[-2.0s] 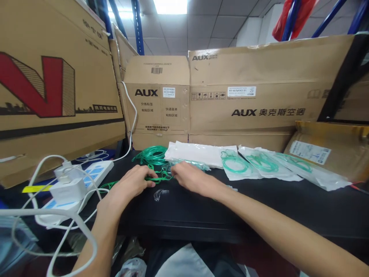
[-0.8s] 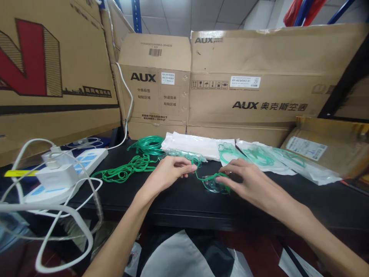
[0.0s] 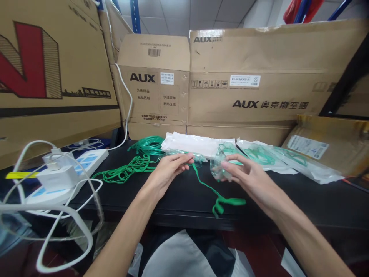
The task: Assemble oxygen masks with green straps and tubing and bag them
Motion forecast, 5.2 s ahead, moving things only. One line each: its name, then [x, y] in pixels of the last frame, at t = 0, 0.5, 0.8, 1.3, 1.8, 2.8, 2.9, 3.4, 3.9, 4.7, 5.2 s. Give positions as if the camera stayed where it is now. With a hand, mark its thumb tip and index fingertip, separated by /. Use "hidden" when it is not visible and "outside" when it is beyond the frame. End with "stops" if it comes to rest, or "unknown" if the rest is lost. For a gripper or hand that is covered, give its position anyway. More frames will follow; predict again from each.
clear oxygen mask: [223, 169] [214, 169] [214, 168] [214, 168] [215, 168] [216, 163] [212, 160] [198, 154] [233, 156] [251, 166] [247, 169]
green elastic strap: [217, 196] [205, 210] [198, 212] [201, 209] [203, 212] [202, 210] [200, 210] [171, 203] [217, 198] [219, 183] [218, 189]
left hand: [194, 154]/[196, 158] [209, 160]/[209, 165] [211, 159]/[211, 166] [210, 158]/[210, 164] [213, 160]/[213, 166] [209, 162]/[208, 162] [206, 159]/[204, 159] [194, 153]/[192, 153] [224, 178]/[219, 158] [199, 176]/[199, 176] [204, 188]/[202, 188]
right hand: [225, 162]/[224, 163] [216, 165]/[216, 157] [217, 165]/[219, 157] [217, 164]/[219, 157] [220, 164]/[228, 159] [218, 169]/[214, 170] [216, 171]/[212, 172] [209, 179]/[208, 182] [243, 149]/[237, 150] [248, 161]/[248, 156] [239, 167]/[237, 160]

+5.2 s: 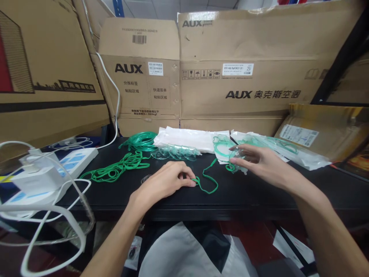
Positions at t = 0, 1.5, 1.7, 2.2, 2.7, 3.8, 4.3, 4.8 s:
clear oxygen mask: [239, 160] [209, 175] [212, 169] [215, 168] [214, 158] [213, 162] [211, 169] [211, 169]
green elastic strap: [211, 182] [191, 209] [193, 206] [195, 201] [199, 185] [201, 185] [196, 181] [197, 167]
left hand: [197, 182]/[195, 182] [194, 163]/[201, 161] [194, 164]/[202, 162] [204, 161]/[202, 161] [198, 156]/[197, 153] [202, 156]/[200, 161] [206, 161]/[203, 163] [211, 166]/[207, 162]
right hand: [230, 159]/[229, 152] [207, 178]/[199, 166] [210, 172]/[204, 163] [212, 168]/[207, 159] [215, 164]/[210, 150] [213, 172]/[206, 155] [210, 160]/[206, 158] [210, 160]/[208, 163]

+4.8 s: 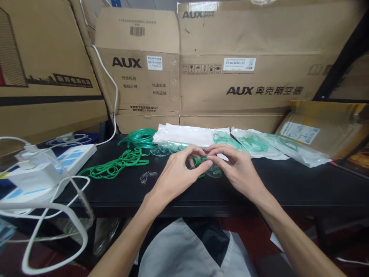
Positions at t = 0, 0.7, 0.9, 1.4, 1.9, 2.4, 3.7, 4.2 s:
clear oxygen mask: [211, 166] [196, 160] [200, 162] [200, 160] [216, 147] [232, 151] [221, 172] [222, 171]
green elastic strap: [197, 164] [204, 153] [203, 158] [195, 155] [204, 158] [212, 166] [199, 177] [199, 177]
coiled green tubing: hidden hidden hidden hidden hidden hidden [137, 132] [142, 99]
left hand: [211, 163]/[207, 159] [197, 163]/[196, 157] [202, 165]/[200, 161] [202, 147]/[202, 150] [205, 151]/[206, 160] [199, 167]/[196, 173] [144, 131]/[140, 132] [143, 85]/[140, 85]
right hand: [210, 156]/[208, 159] [237, 142]/[235, 143] [229, 147]/[226, 147] [205, 155]/[209, 156] [216, 150]/[216, 142] [231, 159]/[228, 146] [218, 177]/[214, 163] [218, 176]/[215, 162]

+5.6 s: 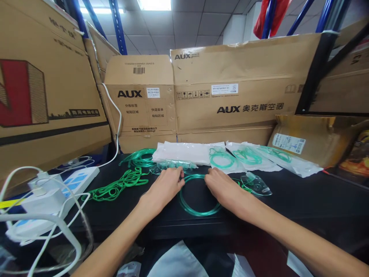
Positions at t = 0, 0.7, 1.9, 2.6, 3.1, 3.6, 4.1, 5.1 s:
clear oxygen mask: [257, 184] [257, 184] [257, 184] [257, 184] [241, 182] [223, 180] [215, 183] [216, 181]
green elastic strap: [243, 185] [243, 185] hidden hidden hidden [220, 191] [218, 196] [220, 193]
coiled green tubing: [199, 195] [209, 194] [193, 199] [196, 204] stops
left hand: [182, 180]/[183, 180] [186, 191]/[191, 192] [198, 205]/[194, 208] [200, 202]/[197, 202] [204, 190]/[206, 191] [197, 179]/[200, 179] [198, 179]/[201, 179] [201, 182]/[204, 184]
right hand: [211, 182]/[207, 188] [209, 177]/[205, 179] [209, 178]/[206, 180] [217, 186]/[223, 194] unknown

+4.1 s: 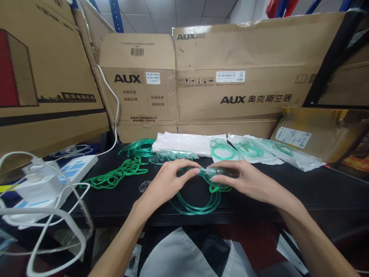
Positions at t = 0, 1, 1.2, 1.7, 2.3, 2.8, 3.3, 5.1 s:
green elastic strap: [219, 187] [222, 183] [221, 184] [218, 189] [222, 196] [222, 202] [220, 201] hidden
left hand: [200, 170]/[203, 169] [202, 172]/[205, 174] [202, 172]/[205, 174] [201, 170]/[204, 171] [204, 174]/[205, 173] [200, 173]/[205, 173] [198, 173]/[203, 175] [190, 246]/[190, 247]
right hand: [213, 178]/[207, 169] [211, 175]/[207, 163] [211, 174]/[209, 166] [210, 171]/[215, 181] [212, 173]/[218, 182] [214, 173]/[221, 183] [210, 173]/[215, 180] unknown

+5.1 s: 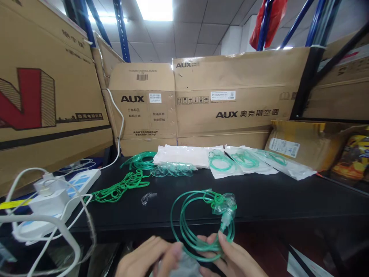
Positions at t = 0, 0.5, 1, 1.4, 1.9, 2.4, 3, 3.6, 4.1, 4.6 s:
clear oxygen mask: hidden hidden [218, 212] [232, 204] [228, 204] [228, 204] [227, 205] [226, 205] [232, 201] [258, 207]
green elastic strap: hidden hidden [203, 211] [215, 204] [213, 208] [212, 209] [212, 210] [210, 210] [214, 213] [237, 233]
coiled green tubing: hidden hidden [227, 244] [249, 238] [247, 240] [246, 240] [247, 241] [245, 240] [254, 235] [291, 234]
white packaging bag: [188, 155] [188, 155] [188, 155] [188, 155] [188, 155] [188, 155] [188, 155] [188, 155] [190, 143] [204, 185]

